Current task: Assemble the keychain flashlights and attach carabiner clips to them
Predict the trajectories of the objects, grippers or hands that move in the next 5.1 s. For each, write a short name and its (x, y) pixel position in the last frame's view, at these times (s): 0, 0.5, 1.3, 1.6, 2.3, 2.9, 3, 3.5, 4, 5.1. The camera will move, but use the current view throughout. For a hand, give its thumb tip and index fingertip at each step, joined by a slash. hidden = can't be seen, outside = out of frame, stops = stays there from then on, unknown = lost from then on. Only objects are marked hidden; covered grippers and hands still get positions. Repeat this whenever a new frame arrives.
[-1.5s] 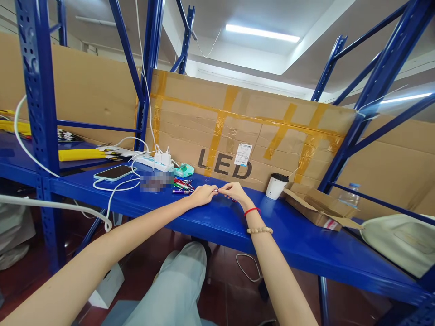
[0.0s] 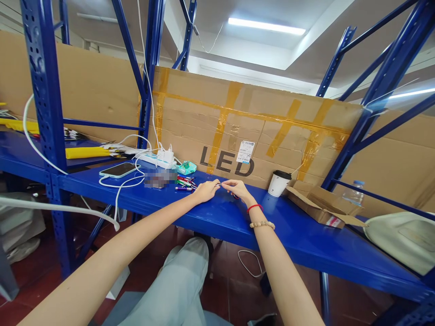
red keychain flashlight body: hidden hidden hidden hidden (221, 186) (214, 188) (215, 187) (211, 176) (207, 179) (206, 182)
silver flashlight end cap with ring: hidden hidden hidden hidden hidden (221, 186) (221, 186) (215, 177) (211, 196) hidden
left hand: (221, 188)/(219, 185) (222, 188)/(220, 186) (221, 190)/(220, 186) (221, 189)/(221, 186) (222, 188)/(220, 193) (220, 189)/(219, 194) (219, 188)/(218, 194) (212, 176)/(210, 182) (209, 178)/(207, 184) (209, 181)/(209, 186)
right hand: (224, 183)/(223, 186) (224, 183)/(223, 187) (223, 183)/(223, 188) (223, 184)/(224, 190) (222, 188)/(222, 187) (221, 186)/(222, 189) (221, 185)/(222, 189) (214, 177)/(217, 184) (211, 178)/(212, 180) (212, 182)/(211, 187)

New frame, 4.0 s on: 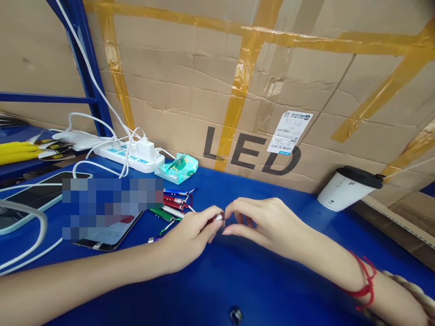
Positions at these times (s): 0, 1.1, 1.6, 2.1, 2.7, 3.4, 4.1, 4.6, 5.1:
red keychain flashlight body: (216, 219) (217, 234) (212, 238) (210, 231) (213, 232) (220, 258) (221, 244) (219, 238) (218, 241)
silver flashlight end cap with ring: (236, 314) hidden hidden (232, 233) (233, 234) (231, 262) (233, 249) (234, 238) (232, 238)
left hand: (223, 220)/(219, 233) (224, 236)/(224, 242) (225, 240)/(223, 245) (226, 234)/(219, 243) (226, 237)/(221, 247) (223, 262)/(222, 270) (228, 251)/(228, 259) (229, 244)/(223, 246) (229, 245)/(211, 251)
right hand: (230, 233)/(229, 220) (228, 224)/(225, 226) (220, 241)/(220, 237) (235, 236)/(227, 233) (236, 237)/(226, 234) (229, 272)/(232, 278) (234, 252)/(237, 273) (244, 221)/(251, 252) (275, 233)/(276, 231)

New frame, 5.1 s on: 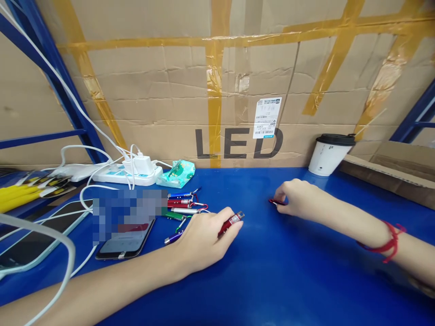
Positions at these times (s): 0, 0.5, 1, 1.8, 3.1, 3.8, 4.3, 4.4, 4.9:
red keychain flashlight body: (229, 224) (221, 214) (221, 218) (230, 218) (209, 246) (195, 236) (216, 217) (217, 215) (231, 240)
silver flashlight end cap with ring: (241, 216) (226, 199) (229, 203) (237, 210) (220, 235) (211, 240) (226, 226) (226, 226) (249, 237)
red carabiner clip: (277, 202) (247, 218) (243, 225) (249, 214) (230, 232) (222, 240) (236, 229) (235, 230) (252, 233)
bunch of colored keychain flashlights: (181, 209) (181, 209) (181, 209) (181, 209) (181, 209) (191, 210) (204, 195) (209, 198) (194, 197)
left hand: (239, 221)/(225, 231) (236, 213)/(223, 221) (236, 218)/(226, 225) (240, 222)/(230, 234) (215, 243)/(208, 248) (193, 242)/(185, 192) (207, 209)/(203, 181) (212, 212)/(214, 185) (236, 238)/(231, 236)
right hand: (277, 205)/(279, 204) (243, 222)/(243, 214) (241, 229)/(231, 220) (254, 220)/(246, 218) (248, 231)/(236, 225) (249, 230)/(236, 225) (248, 231)/(235, 224) (247, 231)/(235, 225) (243, 240)/(232, 219)

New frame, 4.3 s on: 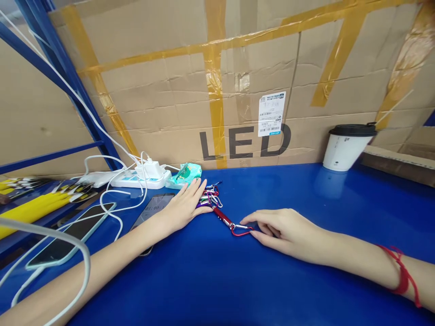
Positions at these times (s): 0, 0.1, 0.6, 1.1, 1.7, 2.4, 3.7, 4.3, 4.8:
red keychain flashlight body: (222, 217) (222, 216) (237, 241) (236, 217) (244, 210) (256, 224) (254, 224) (239, 226) (227, 203)
silver flashlight end cap with ring: (232, 226) (231, 227) (253, 238) (249, 216) hidden hidden hidden (256, 226) (265, 216)
red carabiner clip: (241, 230) (240, 230) (257, 234) hidden hidden hidden hidden (265, 229) (271, 215)
bunch of colored keychain flashlights: (209, 197) (214, 199) (198, 198) stops
left hand: (212, 210)/(208, 183) (217, 213)/(219, 186) (240, 238)/(236, 236) (235, 218)/(235, 218) (236, 222)/(237, 205) (232, 213)/(247, 208) (222, 201)/(241, 200) (239, 229)/(243, 228) (228, 207)/(229, 207)
right hand: (252, 232)/(240, 225) (252, 232)/(240, 226) (246, 240)/(236, 220) (251, 219)/(236, 209) (247, 217)/(233, 201) (250, 224)/(239, 221) (249, 225)/(241, 226) (248, 236)/(232, 211) (260, 224)/(254, 215)

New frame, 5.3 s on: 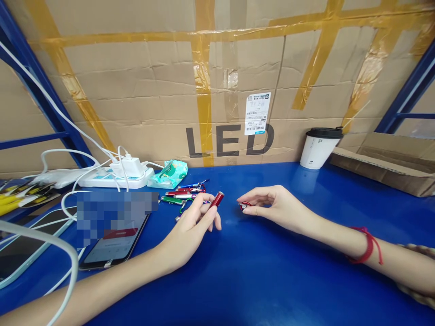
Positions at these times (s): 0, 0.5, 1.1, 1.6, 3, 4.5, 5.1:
red keychain flashlight body: (216, 201) (216, 202) (218, 204) (222, 214) (222, 216) (226, 221) (231, 234)
silver flashlight end cap with ring: (242, 206) (242, 212) (241, 212) (239, 210) (239, 210) (243, 220) (244, 234)
red carabiner clip: (247, 205) (249, 211) (248, 211) hidden (250, 225) (259, 214) (258, 228)
left hand: (217, 204)/(218, 209) (217, 205)/(219, 207) (219, 207)/(220, 207) (223, 215)/(230, 216) (224, 217)/(230, 218) (227, 222)/(237, 220) (225, 233)/(238, 233)
right hand: (242, 211)/(238, 203) (239, 217)/(235, 209) (240, 214)/(238, 212) (242, 209)/(238, 207) (242, 216)/(238, 210) (243, 224)/(242, 217) (240, 240)/(244, 248)

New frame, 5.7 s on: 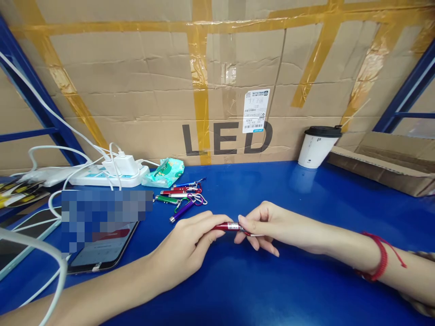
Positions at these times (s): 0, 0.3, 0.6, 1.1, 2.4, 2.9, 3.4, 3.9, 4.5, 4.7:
red keychain flashlight body: (225, 227) (221, 241) (218, 238) (217, 230) (204, 216) (213, 224) (217, 231) (221, 241) (212, 222) (213, 223)
silver flashlight end cap with ring: (240, 227) (236, 238) (232, 235) (230, 230) (229, 241) (239, 216) (231, 225) (231, 239) (223, 217) (225, 220)
red carabiner clip: (250, 234) (245, 242) (245, 244) (237, 240) (238, 240) (247, 217) (246, 235) (248, 256) (226, 233) (227, 226)
left hand: (220, 227)/(236, 226) (231, 245)/(238, 246) (228, 235)/(233, 246) (225, 232)/(228, 235) (215, 209)/(214, 214) (223, 223)/(222, 224) (227, 231)/(227, 232) (227, 241)/(222, 251) (219, 221)/(223, 221) (219, 221)/(224, 221)
right hand: (240, 218)/(236, 245) (235, 225)/(239, 263) (229, 223)/(231, 253) (233, 231)/(230, 228) (232, 247)/(222, 241) (233, 229)/(238, 219) (230, 227)/(233, 226) (230, 243)/(237, 244) (224, 228)/(224, 222) (226, 235)/(219, 214)

